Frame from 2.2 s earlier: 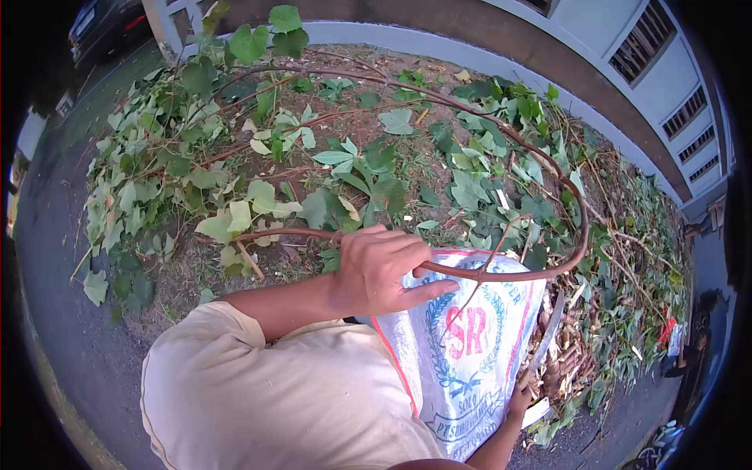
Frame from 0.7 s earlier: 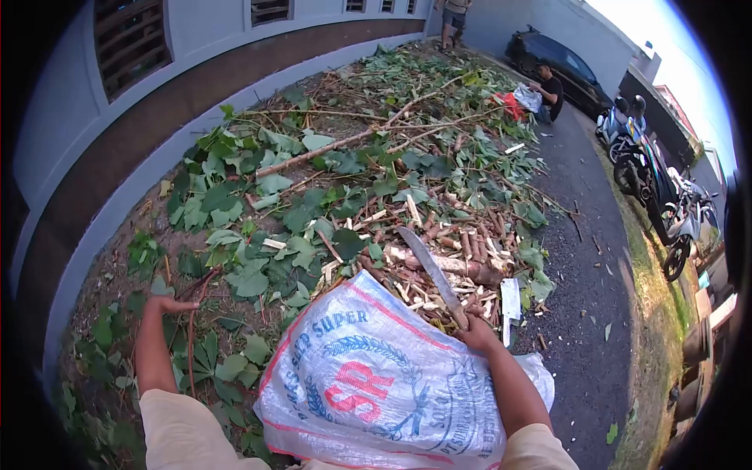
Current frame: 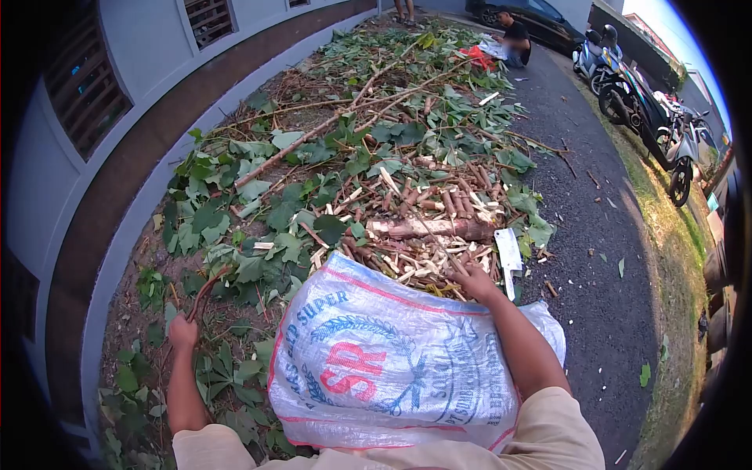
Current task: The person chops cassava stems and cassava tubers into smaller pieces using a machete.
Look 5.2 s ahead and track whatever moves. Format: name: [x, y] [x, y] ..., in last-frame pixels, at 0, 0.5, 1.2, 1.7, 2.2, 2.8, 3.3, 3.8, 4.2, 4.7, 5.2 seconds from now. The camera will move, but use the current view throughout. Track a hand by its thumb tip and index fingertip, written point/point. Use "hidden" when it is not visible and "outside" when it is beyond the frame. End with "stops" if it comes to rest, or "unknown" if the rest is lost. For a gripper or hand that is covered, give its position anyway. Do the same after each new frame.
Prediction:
bunch of thin cassava stems: [195, 310] [225, 211] [379, 231] [387, 236] [381, 235] [380, 237] [379, 236] [379, 235] stops
long machete with wooden handle: [444, 251] [459, 209] [442, 252] [468, 162] [425, 219] [422, 221] [443, 207] [492, 179] [558, 168] [498, 228] [503, 233]
left hand: [193, 320]/[187, 321] [230, 217]/[217, 228] [386, 234]/[377, 236] [391, 237]/[370, 242] [393, 241]/[371, 242] [387, 243]/[369, 239] [378, 246]/[368, 242] [391, 254]/[368, 243] [380, 257]/[369, 241] [376, 250]/[367, 238] [372, 244]/[364, 239]
right hand: [452, 275]/[458, 275] [464, 250]/[463, 260] [445, 267]/[452, 266] [479, 222]/[464, 234] [445, 255]/[443, 271] [442, 254]/[444, 276] [451, 246]/[452, 251] [503, 222]/[493, 240] [547, 219]/[536, 235] [511, 261]/[511, 284] [509, 296]/[509, 295]

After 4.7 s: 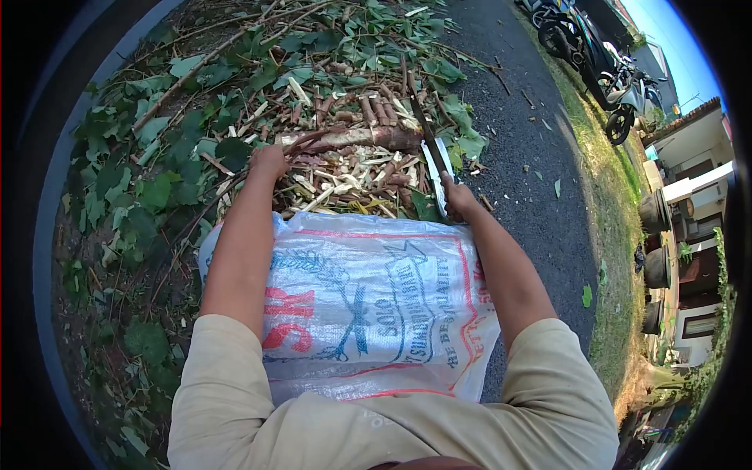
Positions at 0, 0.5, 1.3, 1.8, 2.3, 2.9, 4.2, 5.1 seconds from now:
steel cleaver: [437, 168] [437, 168] [491, 125] [350, 136] outside [359, 63] [331, 138] [340, 136]
left hand: [287, 169]/[276, 158] [281, 163]/[272, 159] [289, 152]/[281, 149] [286, 165]/[284, 159] [284, 166]/[285, 161] [292, 167]/[284, 163] [295, 148]/[281, 164] [293, 146]/[282, 160]
right hand: [443, 172]/[445, 197] [441, 210]/[441, 209] [477, 138]/[472, 150] [365, 153]/[369, 177] [513, 46]/[446, 43] [382, 86]/[374, 122] [342, 151]/[351, 181] [354, 140]/[348, 159]

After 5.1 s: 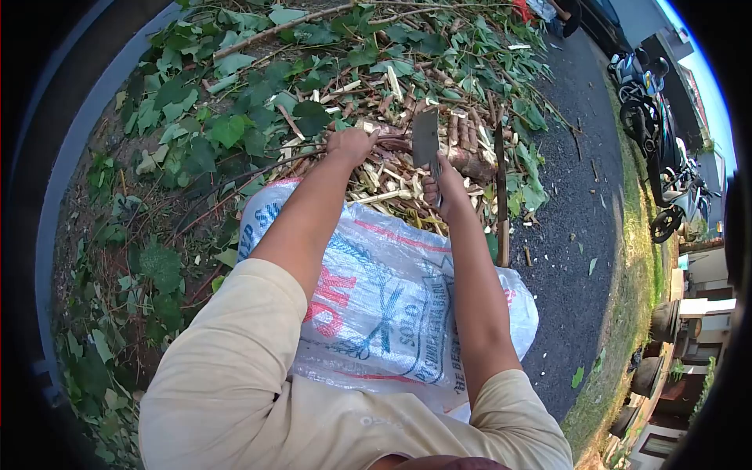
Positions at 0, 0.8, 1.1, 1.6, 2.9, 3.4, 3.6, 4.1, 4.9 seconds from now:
bunch of thin cassava stems: [375, 140] [376, 140] [375, 140] [374, 141] [371, 128] [341, 138] [350, 127] [374, 141] [372, 143]
steel cleaver: [427, 143] [425, 151] [533, 70] [423, 151] [419, 140] [416, 143] [434, 133] [428, 145] [496, 97]
left hand: [375, 134]/[358, 143] [365, 140]/[363, 139] [362, 142]/[361, 139] [368, 140]/[360, 141] [382, 123]/[366, 105] [335, 158]/[323, 144] [357, 141]/[335, 135] [379, 151]/[359, 147] [371, 161]/[362, 149]
right hand: [440, 153]/[427, 168] [439, 164]/[425, 185] [534, 105]/[497, 107] [435, 168]/[423, 191] [427, 161]/[422, 174] [425, 169]/[419, 187] [441, 161]/[430, 181] [431, 166]/[418, 186] [476, 148]/[452, 153]

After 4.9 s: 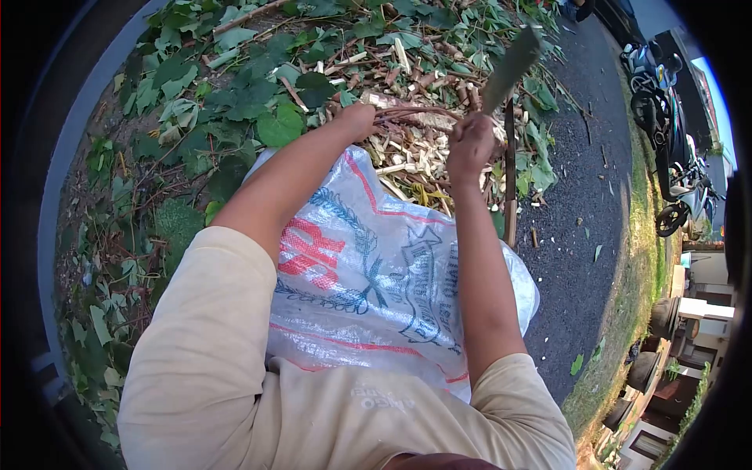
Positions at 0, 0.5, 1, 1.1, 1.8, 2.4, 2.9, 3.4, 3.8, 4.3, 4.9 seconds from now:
bunch of thin cassava stems: [377, 115] [377, 114] [377, 115] [377, 115] [377, 114] [374, 116] [373, 110] [367, 104] [363, 107] [370, 112] [371, 112]
steel cleaver: [509, 70] [456, 86] [446, 115] [447, 117] [445, 117] [452, 98] [437, 123] [457, 141] [441, 138] [583, 86] [461, 115]
left hand: [376, 133]/[367, 121] [379, 135]/[364, 121] [381, 132]/[364, 113] [388, 140]/[365, 120] [379, 134]/[363, 119] [380, 135]/[360, 121] [378, 126]/[356, 115] [372, 122]/[352, 112] [370, 125]/[351, 111] [374, 132]/[361, 114] [376, 132]/[358, 115]
right hand: [487, 122]/[461, 127] [470, 112]/[454, 136] [456, 130]/[442, 151] [459, 133]/[445, 151] [453, 137]/[434, 158] [447, 134]/[439, 146] [450, 139]/[436, 159] [463, 159]/[455, 177] [459, 162]/[452, 182] [569, 136]/[541, 139] [476, 128]/[459, 138]

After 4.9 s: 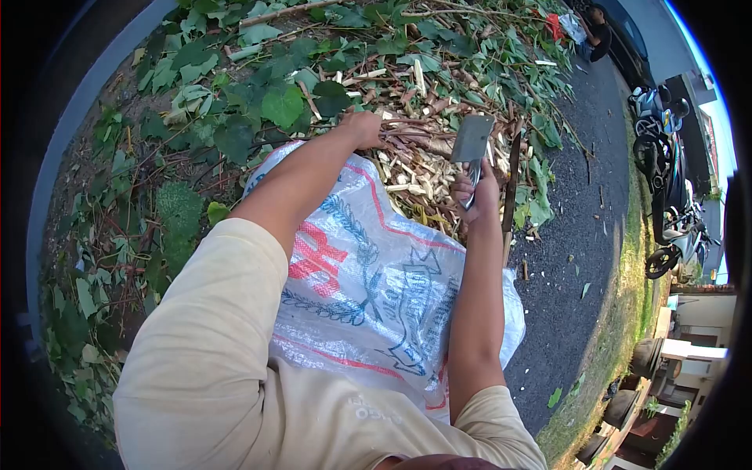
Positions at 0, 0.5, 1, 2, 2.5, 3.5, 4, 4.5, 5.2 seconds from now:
bunch of thin cassava stems: [384, 129] [384, 129] [413, 137] [392, 136] [393, 139] [395, 136] stops
steel cleaver: [471, 143] [438, 156] [508, 161] [531, 93] [443, 141] [462, 148] [468, 122] [519, 106] [464, 142]
left hand: [386, 150]/[371, 131] [383, 147]/[371, 128] [406, 153]/[399, 133] [392, 148]/[378, 131] [392, 155]/[377, 140] [395, 148]/[380, 133] stops
right hand: [485, 158]/[467, 166] [440, 172]/[432, 188] [495, 189]/[480, 192] [526, 138]/[498, 149] [451, 160]/[440, 180] [477, 167]/[461, 179] [476, 159]/[459, 171] [522, 135]/[497, 155] [469, 171]/[453, 189]

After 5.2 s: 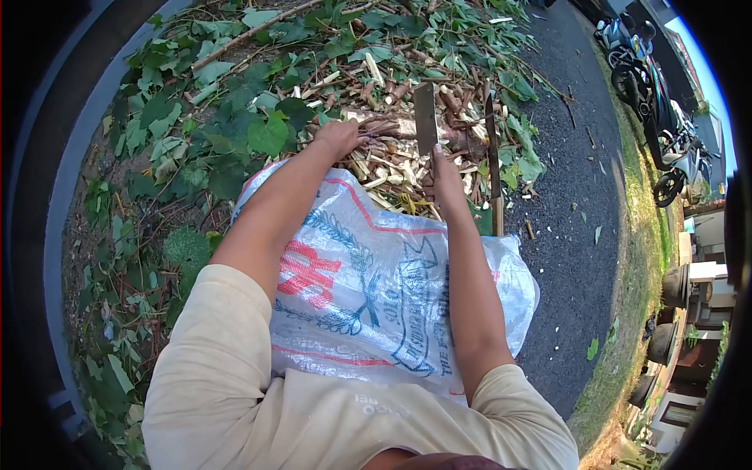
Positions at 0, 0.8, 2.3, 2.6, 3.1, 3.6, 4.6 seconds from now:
bunch of thin cassava stems: [362, 130] [386, 128] [369, 137] [370, 135] [369, 134] [368, 133] [367, 122]
steel cleaver: [427, 121] [413, 127] [433, 97] [577, 23] [413, 76] [416, 138] [416, 136]
left hand: [366, 141]/[348, 131] [391, 134]/[376, 119] [363, 152]/[358, 132] [356, 140]/[357, 136] [355, 139]/[356, 135] [356, 142]/[356, 139] [373, 131]/[358, 111]
right hand: [439, 148]/[429, 170] [419, 157]/[411, 176] [444, 125]/[434, 147] [572, 78]/[508, 67] [438, 109]/[434, 136] [435, 161]/[439, 188] [428, 160]/[425, 181]

